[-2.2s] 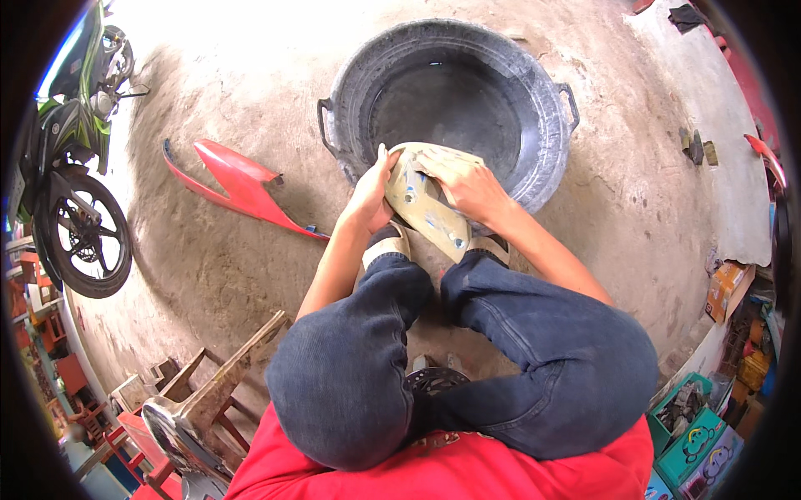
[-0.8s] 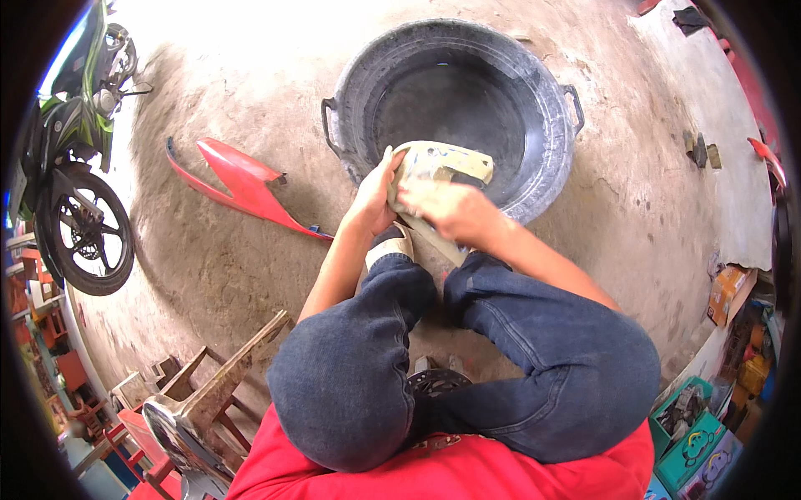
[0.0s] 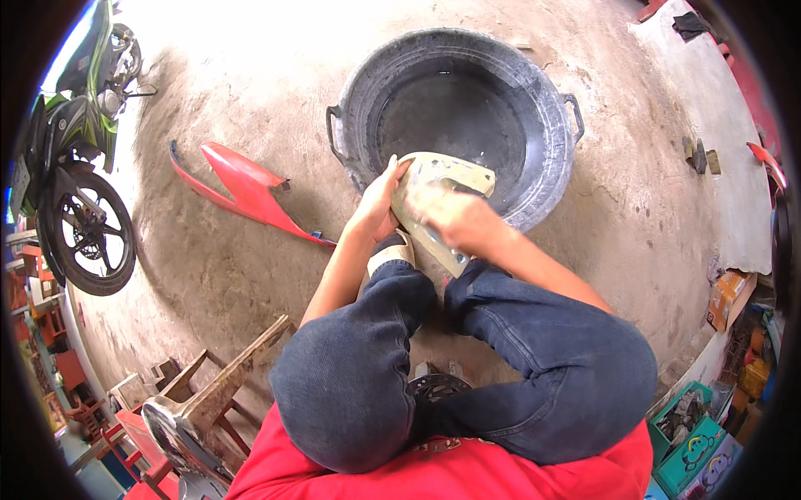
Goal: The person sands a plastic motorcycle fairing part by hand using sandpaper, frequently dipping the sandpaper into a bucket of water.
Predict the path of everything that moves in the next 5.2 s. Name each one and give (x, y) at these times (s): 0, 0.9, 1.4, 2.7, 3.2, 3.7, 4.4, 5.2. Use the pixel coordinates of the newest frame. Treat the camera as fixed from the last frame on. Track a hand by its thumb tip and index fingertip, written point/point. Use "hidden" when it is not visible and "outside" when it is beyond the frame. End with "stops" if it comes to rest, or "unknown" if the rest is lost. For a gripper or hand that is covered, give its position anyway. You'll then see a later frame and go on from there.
beige plastic fairing part: (418, 177) (422, 181) (417, 202) (423, 175) (423, 200) (422, 173) (421, 201) (415, 201)
right hand: (430, 221)/(414, 203) (433, 228)/(407, 215) (447, 200)/(423, 184) (433, 213)/(417, 195) (450, 193)/(430, 173) (443, 209)/(420, 192) (442, 205)/(422, 187) (439, 203)/(418, 183)

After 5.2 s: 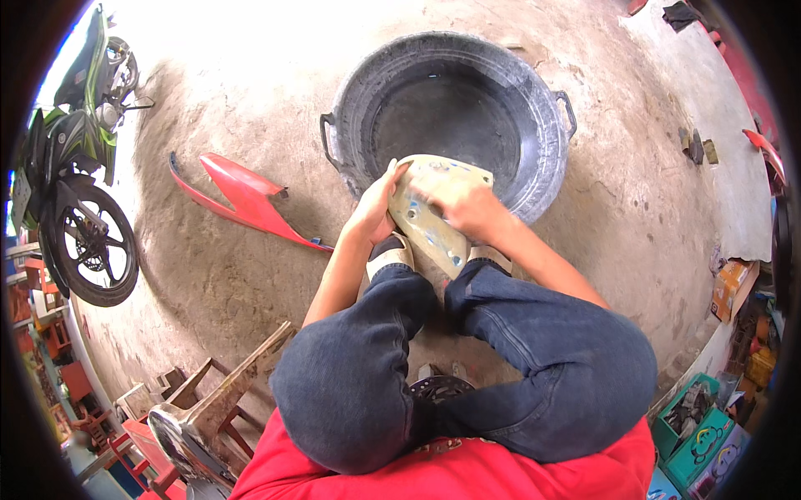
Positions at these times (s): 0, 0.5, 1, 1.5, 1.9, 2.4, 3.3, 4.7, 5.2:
beige plastic fairing part: (413, 204) (419, 181) (418, 203) (422, 200) (413, 202) (417, 201) (423, 199) (424, 200) (419, 183)
left hand: (393, 161)/(417, 165) (391, 162)/(418, 167) (395, 159)/(419, 165) (396, 161)/(420, 165) (394, 161)/(420, 167) (396, 161)/(424, 166) (411, 172)/(423, 169) stops
right hand: (437, 204)/(415, 186) (432, 222)/(407, 206) (437, 214)/(413, 194) (444, 205)/(420, 186) (436, 211)/(415, 192) (446, 202)/(425, 182) (452, 204)/(435, 182) (452, 211)/(435, 189) (444, 224)/(424, 202)

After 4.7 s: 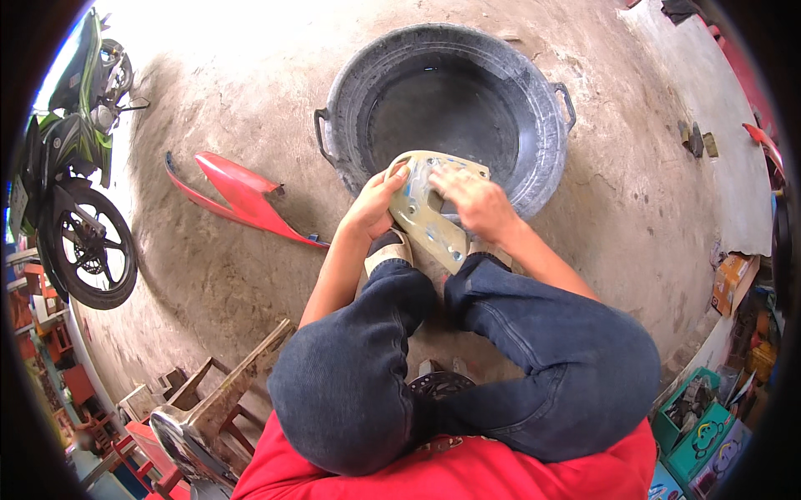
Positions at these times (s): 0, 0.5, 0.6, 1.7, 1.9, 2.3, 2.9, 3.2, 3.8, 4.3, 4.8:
beige plastic fairing part: (418, 195) (413, 178) (413, 194) (412, 197) (405, 205) (409, 207) (414, 196) (419, 172) (399, 160) (382, 155) (386, 152)
small piece of sandpaper: hidden hidden hidden hidden hidden hidden hidden hidden (420, 185) (406, 185) (423, 147)
left hand: (405, 169)/(417, 163) (403, 168)/(415, 164) (403, 168)/(415, 164) (402, 172)/(415, 164) (395, 162)/(417, 163) (391, 157)/(416, 165) (400, 163)/(418, 163) (398, 167)/(410, 163) (374, 155)/(385, 143) (364, 156)/(374, 143) (371, 157)/(395, 147)
right hand: (447, 206)/(429, 184) (439, 219)/(418, 198) (444, 210)/(423, 188) (438, 187)/(420, 160) (434, 193)/(416, 168) (427, 194)/(416, 175) (441, 199)/(420, 179) (443, 211)/(416, 193) (441, 213)/(421, 191) (431, 194)/(414, 168) (428, 184)/(421, 157)

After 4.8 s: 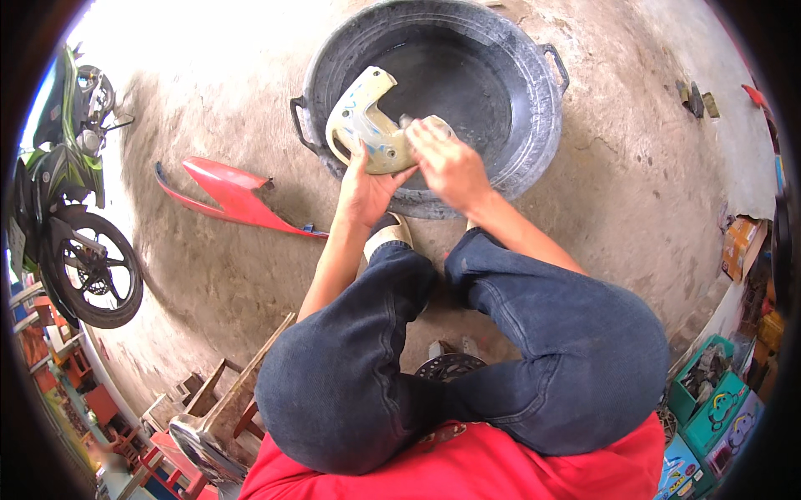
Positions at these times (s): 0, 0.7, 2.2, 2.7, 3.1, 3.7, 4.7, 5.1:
small piece of sandpaper: (408, 124) (399, 163) (401, 138) (425, 139) (422, 135) (434, 119) (414, 141) (387, 166)
left hand: (354, 140)/(379, 127) (362, 143)/(386, 129) (374, 141)/(401, 130) (378, 144)/(405, 134) (373, 143)/(403, 133) (367, 140)/(395, 130) stops
right hand: (417, 161)/(407, 134) (417, 168)/(404, 146) (413, 157)/(403, 133) (420, 160)/(406, 134) (432, 170)/(413, 145) (438, 157)/(427, 131) (428, 170)/(410, 146) (422, 176)/(399, 154)

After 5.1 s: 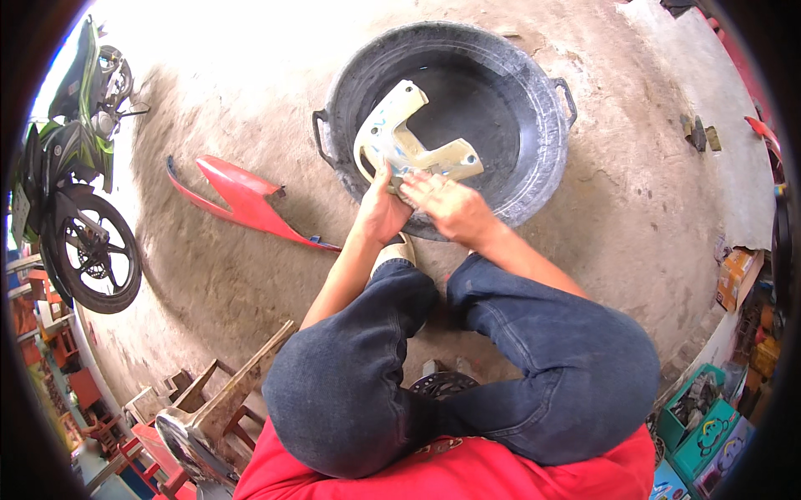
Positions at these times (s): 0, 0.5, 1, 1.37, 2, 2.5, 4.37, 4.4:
beige plastic fairing part: (394, 147) (405, 148) (410, 148) (396, 147) (398, 148) (401, 148) (385, 143) (385, 144)
small piece of sandpaper: (405, 185) (436, 151) (431, 144) (418, 167) (411, 185) (439, 148) (473, 136) (470, 138)
left hand: (386, 158)/(414, 152) (393, 157)/(422, 152) (392, 158)/(422, 153) (389, 158)/(419, 153) (382, 156)/(411, 148) (383, 156)/(413, 150) (368, 152)/(382, 140) (366, 152)/(381, 140)
right hand: (437, 198)/(418, 175) (437, 183)/(423, 157) (434, 171)/(423, 149) (431, 187)/(419, 163) (441, 197)/(427, 172) (444, 184)/(433, 159) (480, 136)/(477, 139) (473, 141)/(471, 141)

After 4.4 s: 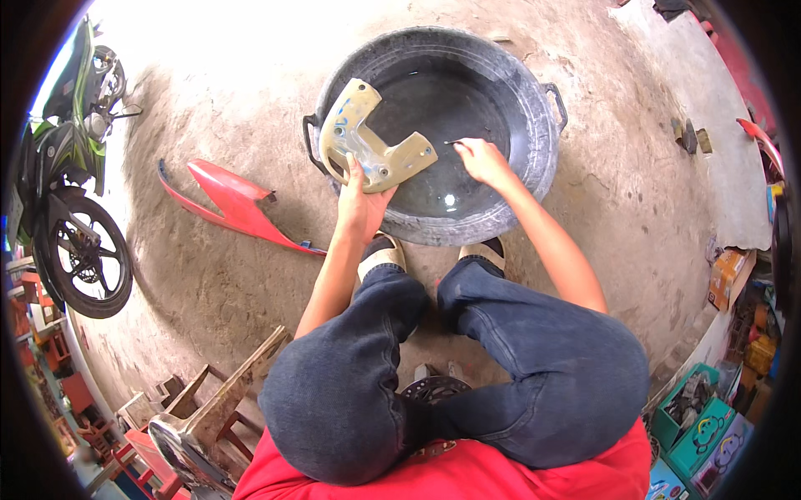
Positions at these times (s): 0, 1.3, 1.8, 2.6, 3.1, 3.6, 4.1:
small piece of sandpaper: (453, 142) (404, 178) (417, 143) (394, 181) (429, 145) (387, 183) (437, 139)
left hand: (349, 158)/(364, 146) (354, 160)/(379, 151) stops
right hand: (457, 145)/(454, 145) (419, 195)/(410, 168) (426, 174)/(416, 148) (415, 190)/(403, 167) (432, 174)/(430, 149) (415, 192)/(405, 167) (436, 173)/(432, 146)

